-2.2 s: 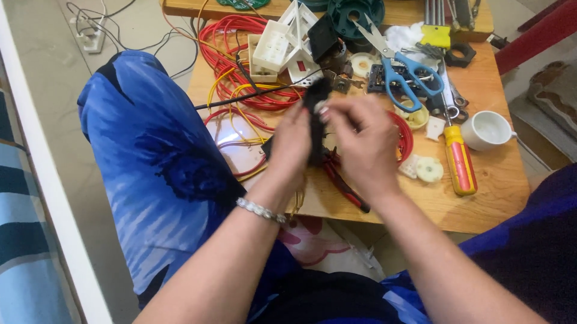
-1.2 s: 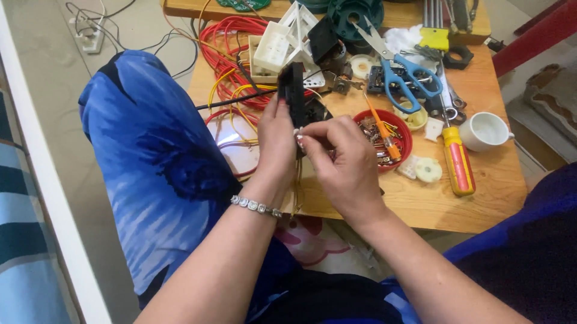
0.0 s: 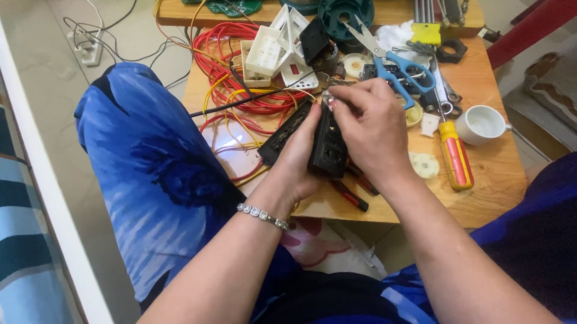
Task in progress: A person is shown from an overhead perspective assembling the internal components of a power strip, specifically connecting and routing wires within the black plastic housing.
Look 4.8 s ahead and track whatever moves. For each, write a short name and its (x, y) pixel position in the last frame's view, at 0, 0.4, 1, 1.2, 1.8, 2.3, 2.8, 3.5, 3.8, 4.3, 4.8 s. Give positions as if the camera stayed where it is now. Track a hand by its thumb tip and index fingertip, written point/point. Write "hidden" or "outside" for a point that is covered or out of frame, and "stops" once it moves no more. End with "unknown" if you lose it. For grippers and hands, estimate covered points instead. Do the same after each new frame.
black power strip socket cover: (330, 137) (320, 125) (328, 138) (336, 145) (335, 141) (329, 142) (320, 130) (328, 133) (327, 129) (338, 129) (334, 128)
small white cotton wad: (327, 98) (313, 120) (327, 108) (343, 96) (341, 99) (333, 105) (335, 116) (325, 110) (322, 107) (351, 86) (342, 91)
left hand: (314, 96)/(339, 117) (301, 96)/(320, 116) (316, 104)/(334, 123) (324, 111)/(339, 134) (322, 105)/(338, 127) (320, 106)/(333, 129) (303, 102)/(327, 117) (309, 101)/(331, 120) (302, 101)/(332, 115) (325, 96)/(343, 116) (322, 93)/(340, 109)
right hand: (334, 103)/(330, 91) (319, 123)/(316, 117) (335, 109)/(335, 107) (348, 100)/(347, 97) (348, 100)/(345, 98) (339, 108)/(337, 103) (341, 121)/(338, 117) (332, 113)/(328, 107) (330, 109)/(326, 104) (355, 92)/(354, 75) (347, 94)/(344, 88)

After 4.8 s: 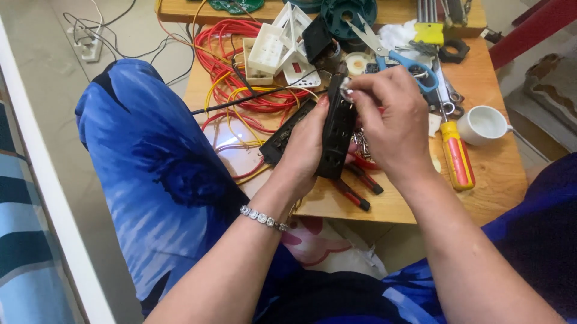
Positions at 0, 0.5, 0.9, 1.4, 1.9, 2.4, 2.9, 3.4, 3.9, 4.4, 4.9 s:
black power strip socket cover: (337, 127) (340, 130) (338, 128) (338, 128) (336, 128) (342, 134) (343, 124) (345, 111) (350, 113) stops
small white cotton wad: (346, 90) (355, 94) (353, 93) (348, 96) (356, 103) (353, 91) (390, 74) (359, 88) (369, 89) (364, 91) (369, 90)
left hand: (326, 92)/(344, 108) (327, 98)/(344, 115) (322, 95)/(341, 116) (325, 97)/(343, 111) (319, 96)/(340, 118) (327, 102)/(345, 117) (352, 115)/(329, 84) (362, 132)/(342, 81) (363, 138)/(354, 84) stops
right hand: (351, 93)/(349, 87) (365, 96)/(360, 94) (362, 97)/(356, 92) (355, 97)/(349, 91) (368, 101)/(359, 100) (362, 92)/(360, 87) (394, 78)/(386, 73) (372, 90)/(368, 86) (381, 94)/(378, 96) (378, 93)/(367, 82) (385, 92)/(375, 83)

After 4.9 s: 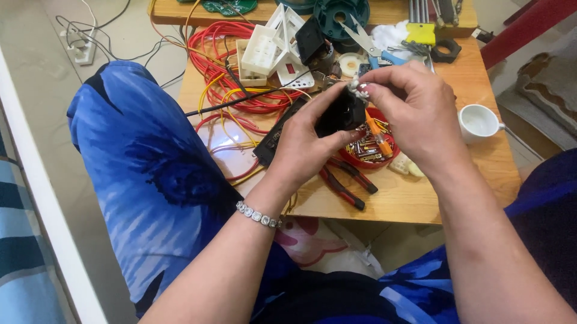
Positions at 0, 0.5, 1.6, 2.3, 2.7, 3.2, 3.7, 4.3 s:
black power strip socket cover: (341, 115) (333, 108) (337, 100) (341, 96) (342, 97) (339, 97) (334, 91) (336, 90)
small white cotton wad: (358, 88) (352, 96) (351, 74) (352, 69) (351, 69) (349, 70) (347, 76) (355, 82)
left hand: (356, 139)/(345, 86) (354, 128)/(341, 79) (357, 121)/(341, 71) (358, 114)/(341, 73) (363, 117)/(343, 74) (358, 113)/(337, 75) (357, 103)/(330, 68) (357, 103)/(333, 67)
right hand: (373, 90)/(364, 81) (367, 100)/(360, 95) (360, 75)/(352, 67) (362, 70)/(353, 68) (360, 67)/(352, 64) (355, 70)/(351, 70) (350, 81)/(352, 77) (360, 82)/(361, 83)

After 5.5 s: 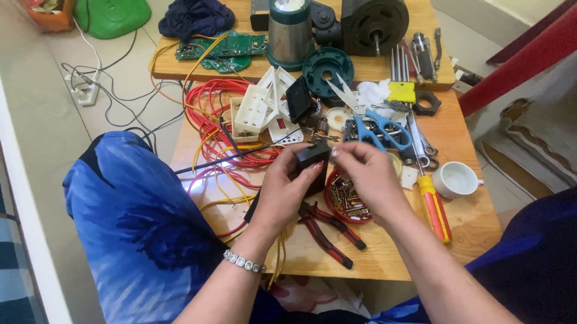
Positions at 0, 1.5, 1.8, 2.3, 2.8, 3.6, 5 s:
small white cotton wad: (333, 153) (331, 145) (321, 151) (333, 146) (334, 149) (329, 146) (307, 152)
left hand: (322, 166)/(318, 145) (315, 174)/(309, 168) (315, 174)/(307, 166) (314, 176)/(311, 172) (314, 172)/(309, 170) (318, 175)/(302, 148) (315, 175)/(298, 152)
right hand: (335, 154)/(330, 151) (337, 149)/(336, 146) (327, 150)/(326, 149) (334, 151)/(337, 151) (339, 150)/(339, 151) (332, 149)/(334, 147) (310, 155)/(311, 150)

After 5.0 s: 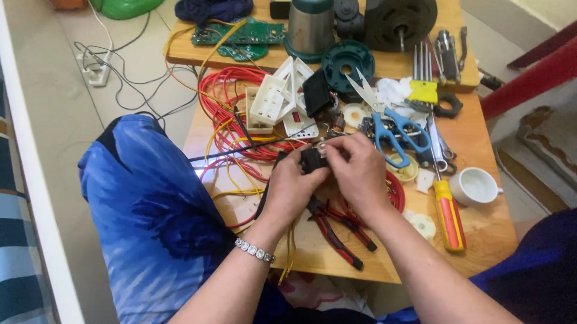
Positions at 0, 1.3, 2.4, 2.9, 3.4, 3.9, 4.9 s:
black power strip socket cover: (316, 159) (316, 158) (321, 161) (322, 164) (335, 163) (331, 164) (328, 164)
small white cotton wad: (322, 148) (312, 163) (318, 168) (317, 171) (350, 158) (341, 158) (339, 165)
left hand: (329, 173)/(311, 149) (323, 175)/(309, 146) (327, 178)/(315, 150) (323, 182)/(314, 151) (335, 183)/(322, 148) stops
right hand: (325, 152)/(326, 148) (316, 167)/(313, 162) (321, 170)/(321, 166) (322, 173)/(322, 170) (351, 159)/(352, 149) (350, 166)/(343, 154) (344, 167)/(340, 163)

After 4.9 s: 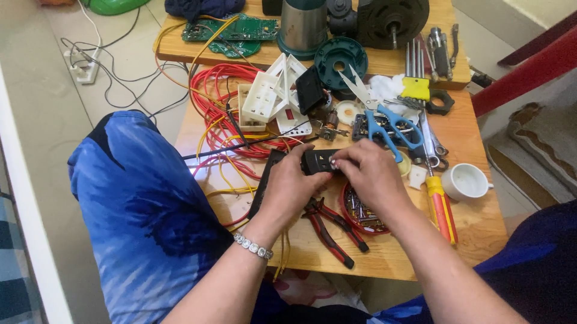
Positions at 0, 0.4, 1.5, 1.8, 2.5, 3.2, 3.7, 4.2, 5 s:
right hand: (339, 164)/(335, 160) (333, 156)/(329, 153) (336, 152)/(335, 149) (330, 155)/(330, 152) (334, 154)/(330, 149) (340, 153)/(337, 149) (332, 155)/(330, 151) (334, 156)/(335, 151) (325, 162)/(329, 161)

